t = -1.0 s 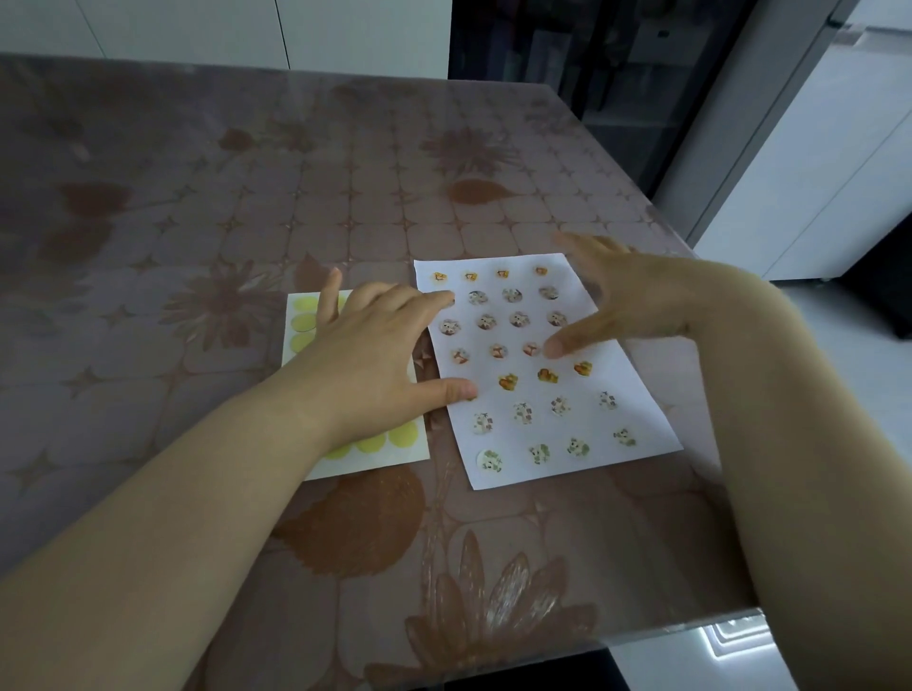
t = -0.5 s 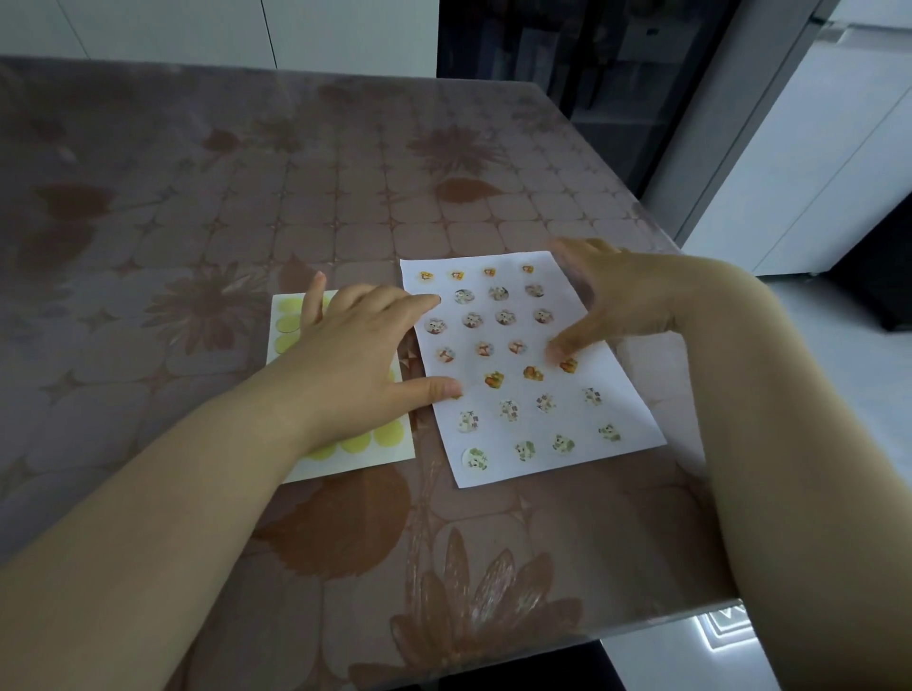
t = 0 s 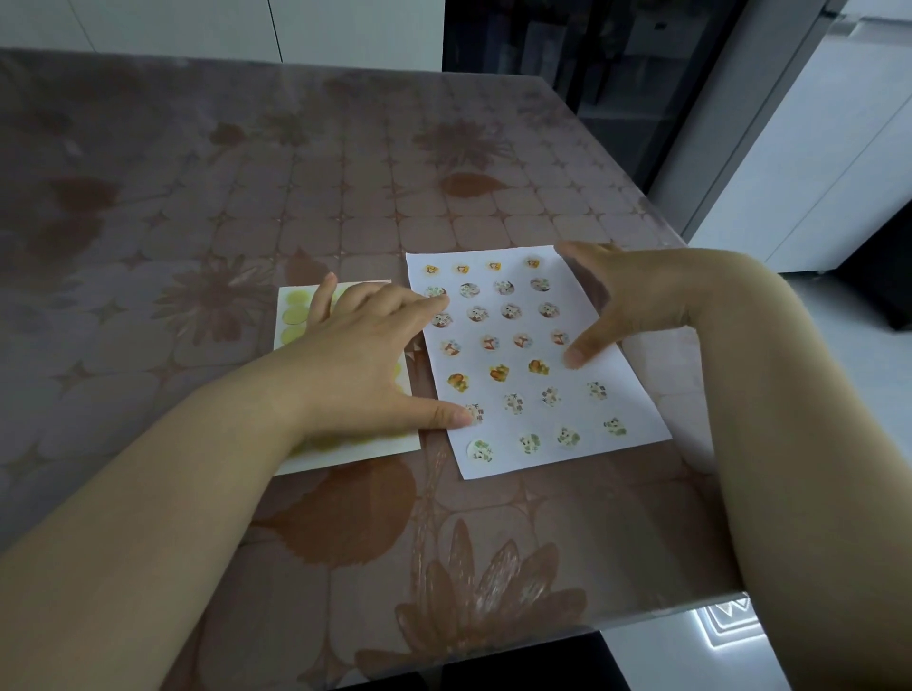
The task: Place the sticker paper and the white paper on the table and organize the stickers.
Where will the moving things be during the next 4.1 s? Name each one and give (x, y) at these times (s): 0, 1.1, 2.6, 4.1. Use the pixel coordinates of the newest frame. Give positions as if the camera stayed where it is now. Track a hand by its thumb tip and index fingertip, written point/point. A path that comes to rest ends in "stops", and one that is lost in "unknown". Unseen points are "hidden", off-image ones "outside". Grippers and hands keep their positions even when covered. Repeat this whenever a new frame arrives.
left hand: (471, 416)/(457, 284) (499, 418)/(452, 282) (493, 451)/(453, 297) (505, 450)/(485, 307)
right hand: (560, 375)/(544, 258) (510, 411)/(480, 266) (508, 405)/(493, 200) (603, 437)/(562, 277)

